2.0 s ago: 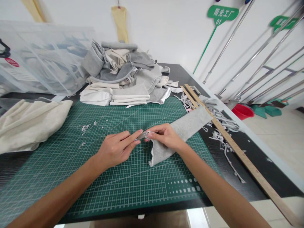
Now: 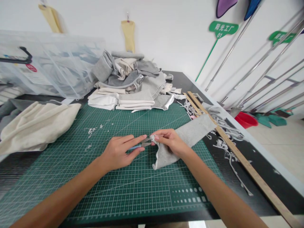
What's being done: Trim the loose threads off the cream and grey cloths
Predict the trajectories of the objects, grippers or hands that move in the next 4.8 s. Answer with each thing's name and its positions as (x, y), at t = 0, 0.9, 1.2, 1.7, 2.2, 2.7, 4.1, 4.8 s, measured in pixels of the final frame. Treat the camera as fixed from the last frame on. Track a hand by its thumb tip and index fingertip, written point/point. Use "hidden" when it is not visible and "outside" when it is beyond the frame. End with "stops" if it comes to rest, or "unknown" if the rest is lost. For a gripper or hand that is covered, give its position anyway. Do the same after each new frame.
blue-handled thread snips: (141, 144) (145, 143) (148, 142) stops
right hand: (154, 138)/(151, 138) (156, 134)/(152, 137) (155, 135)/(152, 137) (156, 136)/(151, 138) (155, 146)/(150, 139) (155, 141)/(150, 142) stops

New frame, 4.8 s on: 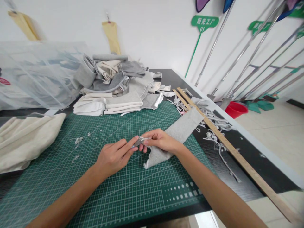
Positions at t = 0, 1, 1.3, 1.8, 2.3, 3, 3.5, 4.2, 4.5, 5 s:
blue-handled thread snips: (136, 143) (136, 143) (136, 143) (137, 144) (136, 143) (136, 142) (136, 142) (114, 136) (120, 143) (124, 148)
left hand: (133, 149)/(137, 138) (132, 147)/(137, 137) (132, 148)/(137, 138) (133, 148)/(139, 139) (133, 147)/(137, 137) (132, 148)/(137, 138) (134, 147)/(138, 138) (120, 136)/(122, 129) (126, 142)/(131, 136) (130, 148)/(136, 142)
right hand: (142, 144)/(136, 144) (143, 144)/(138, 146) (143, 144)/(138, 145) (143, 144)/(139, 145) (143, 144)/(138, 146) (143, 143)/(138, 145) (142, 143)/(139, 146) (140, 147)/(136, 142) (137, 148)/(137, 143) (138, 149)/(136, 146)

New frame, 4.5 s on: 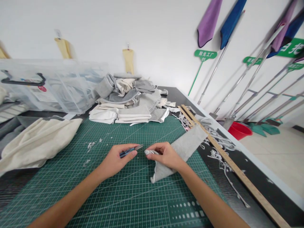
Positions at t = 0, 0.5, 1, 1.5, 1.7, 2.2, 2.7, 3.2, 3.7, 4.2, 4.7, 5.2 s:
blue-handled thread snips: (131, 151) (134, 156) (136, 158) (138, 159) (138, 158) (141, 156) (140, 157) (142, 155) (139, 154) (115, 139) (99, 149) (86, 141)
left hand: (137, 151)/(141, 146) (140, 157)/(145, 152) (138, 162)/(143, 149) (141, 161)/(144, 148) (140, 160)/(144, 148) (139, 160)/(144, 148) (139, 160)/(144, 148) (139, 160)/(144, 149) (138, 157)/(142, 148) (122, 140)/(124, 134) (102, 151)/(107, 142) (88, 143)/(93, 132)

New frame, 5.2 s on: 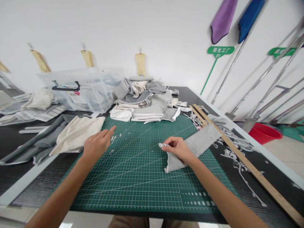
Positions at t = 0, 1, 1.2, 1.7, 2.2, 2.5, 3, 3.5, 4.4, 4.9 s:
blue-handled thread snips: (111, 135) (107, 137) (109, 135) (111, 137) (114, 139) (117, 142) (119, 142) (122, 140) (123, 140) (109, 136)
long folded grey cloth: (194, 145) (138, 85) (89, 57) (43, 90) (38, 129) stops
grey cloth with white edging: (122, 89) (122, 89) (122, 89) (122, 89) (122, 89) (122, 89) (122, 89) (121, 89) (116, 69) (132, 74)
left hand: (113, 136)/(116, 127) (110, 138)/(111, 128) (110, 138)/(112, 128) (111, 138)/(113, 129) (115, 139)/(118, 131) (118, 142)/(121, 134) (121, 142)/(124, 134) (120, 143)/(123, 135) (121, 144)/(124, 135) (111, 136)/(112, 129)
right hand: (161, 149)/(164, 147) outside outside outside (80, 56)/(77, 61) (123, 94)/(121, 97) (144, 90)/(144, 88) (123, 87)/(126, 83) (121, 58)/(124, 59) (130, 32)/(136, 40)

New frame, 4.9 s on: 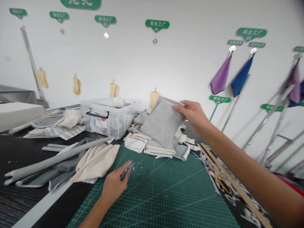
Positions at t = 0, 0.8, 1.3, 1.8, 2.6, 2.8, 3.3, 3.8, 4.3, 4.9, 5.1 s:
blue-handled thread snips: (127, 170) (129, 174) (128, 174) (165, 220) (165, 164) (173, 128) (174, 137) outside outside outside outside
grey cloth with white edging: (162, 123) (176, 200) (197, 214) (210, 205) (227, 193) (207, 177) (207, 144) (187, 212) (189, 219) (189, 221) (189, 217)
left hand: (129, 171)/(130, 162) (132, 176)/(132, 165) (133, 175)/(131, 164) outside/(169, 181) (173, 164)/(169, 160) (179, 131)/(173, 131) (178, 139)/(175, 133) outside outside outside outside
right hand: (173, 106)/(174, 109) (194, 203)/(193, 188) (216, 202)/(205, 189) (227, 160)/(221, 146) (278, 135)/(274, 126) (262, 121)/(261, 117) (285, 141)/(280, 134) outside outside outside outside

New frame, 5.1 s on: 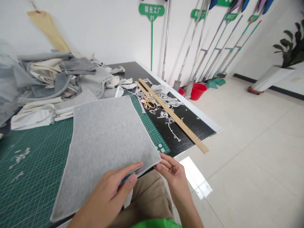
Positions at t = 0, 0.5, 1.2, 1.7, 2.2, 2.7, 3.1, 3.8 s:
blue-handled thread snips: (130, 175) (136, 166) (147, 148) (150, 150) (152, 152) (151, 150) stops
grey cloth with white edging: (105, 147) (110, 146) (123, 128) (126, 125) (130, 124) stops
left hand: (133, 177)/(140, 165) (137, 169)/(144, 158) (146, 152)/(155, 143) (144, 151)/(154, 144) (145, 152)/(156, 146) (146, 152)/(155, 144) stops
right hand: (156, 166)/(157, 154) (154, 160)/(154, 160) (154, 155)/(151, 153) stops

